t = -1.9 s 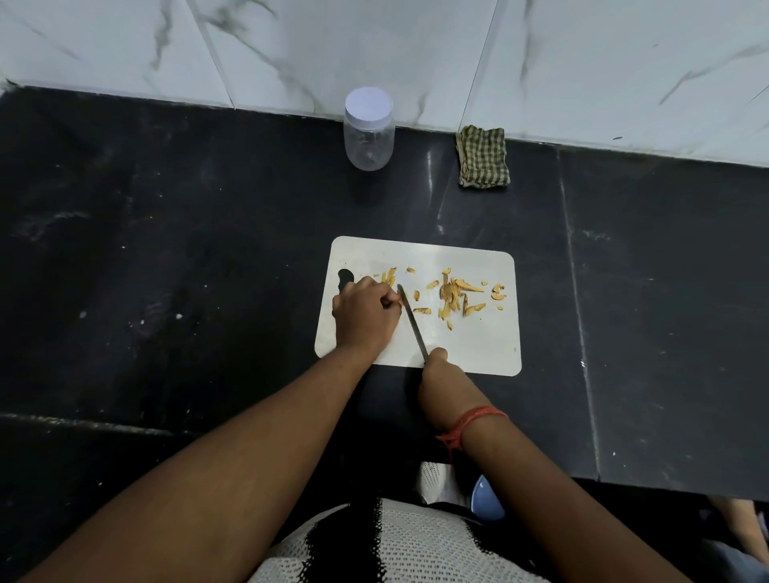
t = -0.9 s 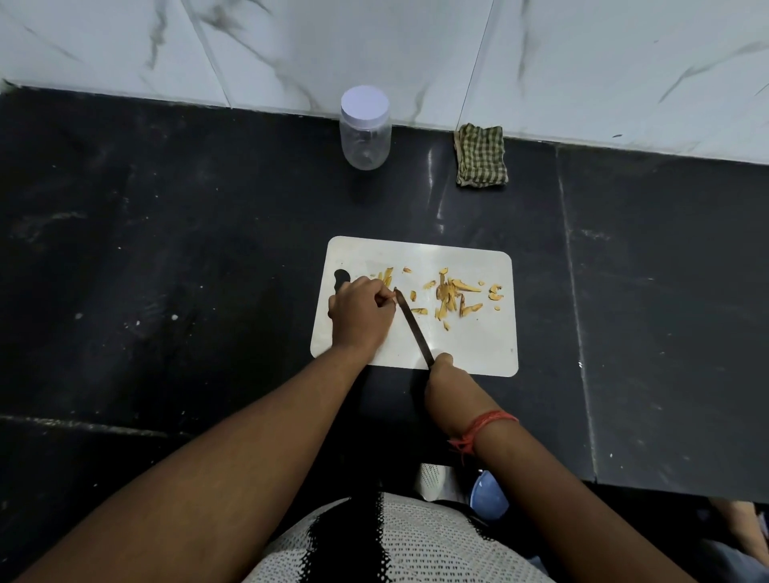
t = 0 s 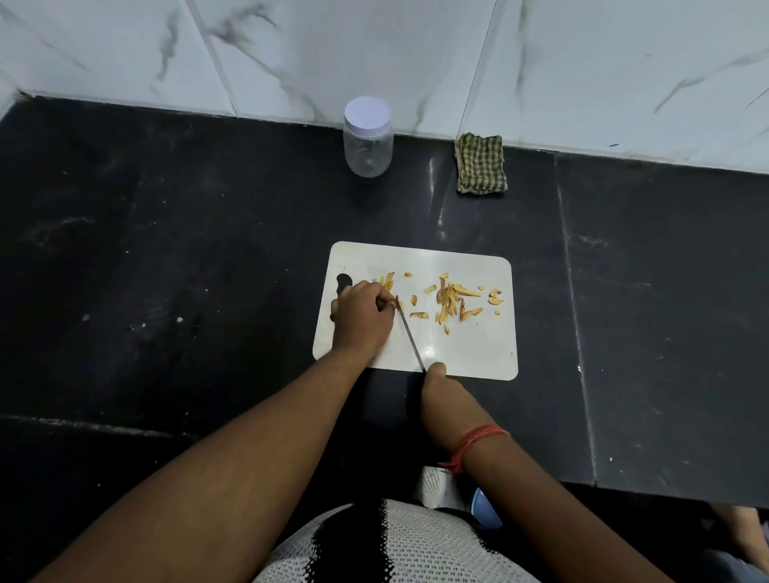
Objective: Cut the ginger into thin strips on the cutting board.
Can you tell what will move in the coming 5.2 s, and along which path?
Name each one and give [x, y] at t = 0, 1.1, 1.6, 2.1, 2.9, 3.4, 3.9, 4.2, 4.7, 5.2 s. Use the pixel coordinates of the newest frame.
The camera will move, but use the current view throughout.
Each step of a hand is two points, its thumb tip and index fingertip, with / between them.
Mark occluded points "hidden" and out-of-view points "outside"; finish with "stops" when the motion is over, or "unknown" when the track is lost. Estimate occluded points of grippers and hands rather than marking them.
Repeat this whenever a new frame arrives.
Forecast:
kitchen knife with black handle: [415, 345] [450, 342] [498, 321] [515, 317] [507, 323] [513, 321] [476, 324] [487, 326] [484, 335] [474, 350]
left hand: [387, 301]/[391, 304] [405, 314]/[398, 308] [439, 296]/[441, 286] [434, 290]/[440, 282] [430, 284]/[438, 282] [409, 287]/[417, 274] [410, 310]/[408, 301] [412, 332]/[411, 308] [404, 328]/[403, 310] [399, 328]/[398, 315]
right hand: [442, 394]/[437, 380] [440, 379]/[445, 385] [478, 354]/[483, 363] [495, 349]/[497, 356] [489, 356]/[489, 360] [492, 354]/[496, 361] [461, 357]/[468, 366] [474, 355]/[474, 363] [480, 372]/[482, 375] [472, 393]/[475, 393]

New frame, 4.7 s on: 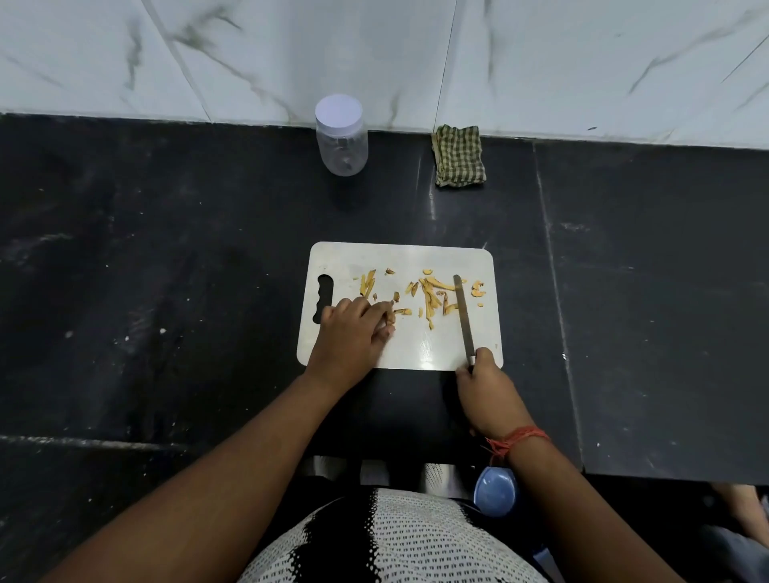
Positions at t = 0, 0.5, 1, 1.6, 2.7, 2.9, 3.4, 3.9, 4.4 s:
kitchen knife with black handle: [466, 328] [457, 343] [432, 340] [418, 361] [417, 365] [421, 378] [421, 365] [424, 365] [416, 363]
thick ginger slice: [389, 319] [388, 317] [393, 325] [399, 327] stops
left hand: [387, 326]/[386, 308] [382, 326]/[380, 313] [389, 336]/[384, 319] [397, 337]/[388, 318] [396, 339]/[389, 325] [395, 341]/[389, 326] [396, 340]/[388, 326] stops
right hand: [464, 365]/[467, 368] [457, 386]/[460, 386] [432, 383]/[438, 382] [423, 406]/[429, 406] [438, 420]/[430, 409] [447, 436]/[435, 420] [447, 418]/[439, 407] [432, 412]/[434, 413] [431, 410]/[430, 410]

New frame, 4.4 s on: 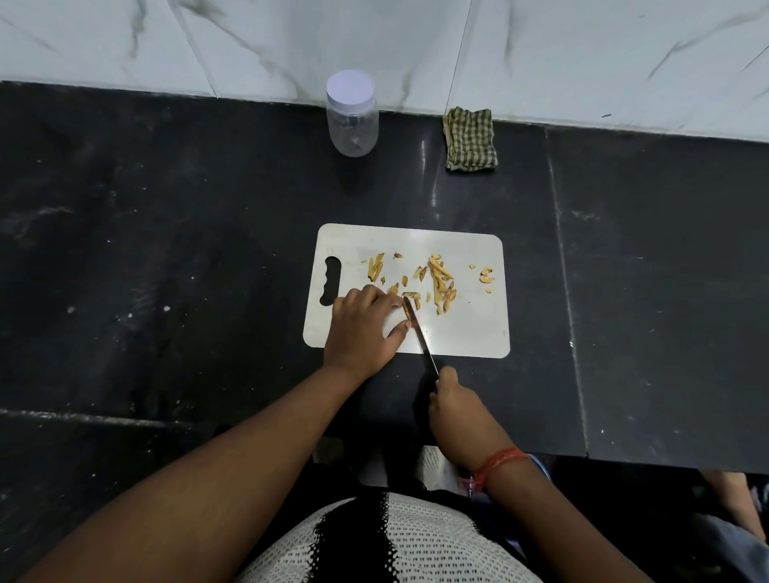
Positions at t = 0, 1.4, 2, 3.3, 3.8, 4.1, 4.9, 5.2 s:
kitchen knife with black handle: [424, 346] [428, 345] [429, 349] [437, 357] [449, 338] [458, 318] [468, 301] [481, 294]
left hand: [405, 324]/[395, 304] [406, 319]/[395, 310] [405, 319]/[396, 312] [404, 316]/[399, 300] [399, 314]/[396, 305] [397, 316]/[397, 306] [411, 300]/[398, 291] [416, 297]/[409, 288]
right hand: [439, 394]/[438, 393] [458, 398]/[448, 385] [457, 401]/[447, 391] [469, 413]/[462, 392] [460, 384]/[464, 383] [461, 362]/[469, 364] [465, 344]/[473, 347] [476, 336]/[484, 343]

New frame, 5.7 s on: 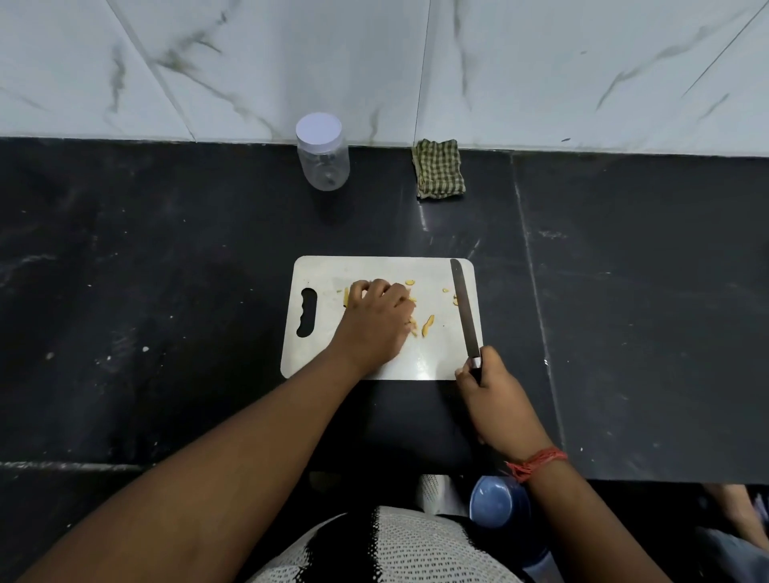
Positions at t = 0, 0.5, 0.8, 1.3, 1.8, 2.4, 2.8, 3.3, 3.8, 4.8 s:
kitchen knife with black handle: [467, 323] [459, 317] [460, 312] [469, 311] [473, 317] [448, 348] [440, 355] [441, 349] [440, 351] [442, 357]
pile of ginger strips: [408, 309] [392, 307] [396, 292] stops
left hand: [406, 321]/[402, 313] [371, 309]/[374, 301] [427, 334]/[419, 324] [424, 317]/[419, 318] [426, 317]/[427, 304] [423, 333]/[421, 317] [421, 331]/[417, 319] [422, 333]/[421, 315] [424, 332]/[420, 318] [417, 330]/[418, 324]
right hand: [460, 366]/[469, 373] [453, 359]/[460, 366] [451, 354]/[460, 361] [461, 353]/[469, 359] [465, 358]/[473, 364] [450, 389]/[459, 393] [446, 395]/[452, 395] [443, 390]/[448, 392] [444, 392]/[450, 393] [459, 411]/[453, 395]

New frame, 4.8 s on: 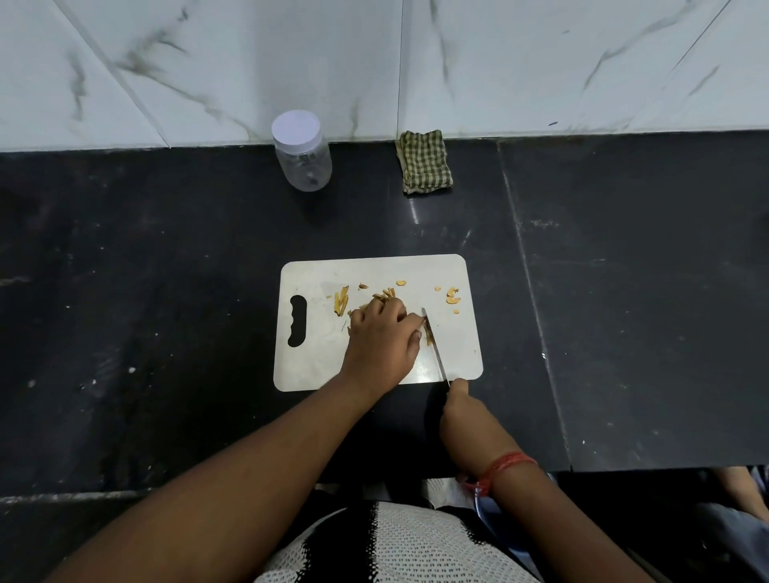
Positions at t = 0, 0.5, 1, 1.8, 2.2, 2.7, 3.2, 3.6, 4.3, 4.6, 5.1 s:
kitchen knife with black handle: [439, 357] [439, 354] [441, 356] [448, 352] [449, 366] [445, 368] [446, 372] [444, 372] [477, 378] [487, 354] [461, 339]
left hand: [412, 332]/[413, 325] [416, 337]/[415, 319] [421, 341]/[416, 319] [418, 360]/[425, 339] [418, 362]/[425, 337] [417, 361]/[424, 341] [417, 360]/[426, 342] [418, 362]/[425, 342] [414, 361]/[424, 339] [412, 359]/[420, 334] [341, 318]/[334, 298]
right hand: [459, 411]/[452, 396] [459, 407]/[455, 396] [456, 404]/[454, 399] [457, 400]/[456, 396] [459, 414]/[461, 415] [458, 418]/[458, 417] [465, 427]/[458, 419] [462, 433]/[454, 419] [478, 429]/[486, 436] [487, 406]/[498, 412] [464, 387]/[476, 394]

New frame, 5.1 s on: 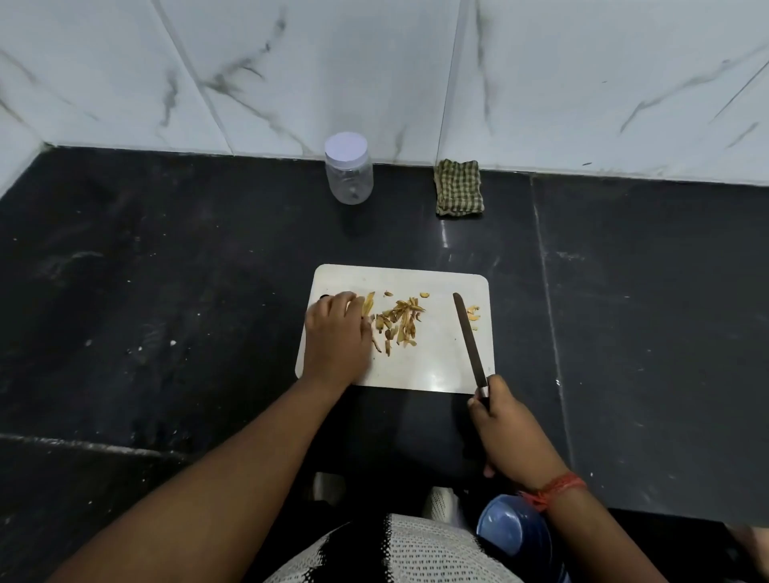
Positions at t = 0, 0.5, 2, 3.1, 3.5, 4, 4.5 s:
kitchen knife with black handle: [473, 351] [459, 341] [475, 363] [460, 371] [461, 364] [467, 362] [466, 368]
left hand: [362, 320]/[358, 302] [394, 297]/[396, 300] [435, 381]/[443, 349] [427, 381]/[430, 352] [413, 362]/[412, 347] [400, 355]/[410, 331] [436, 368]/[442, 338]
right hand: [472, 397]/[482, 405] [458, 386]/[465, 394] [471, 402]/[478, 404] [471, 412]/[473, 407] [473, 407]/[475, 403] [473, 404]/[479, 405] [467, 408]/[474, 408]

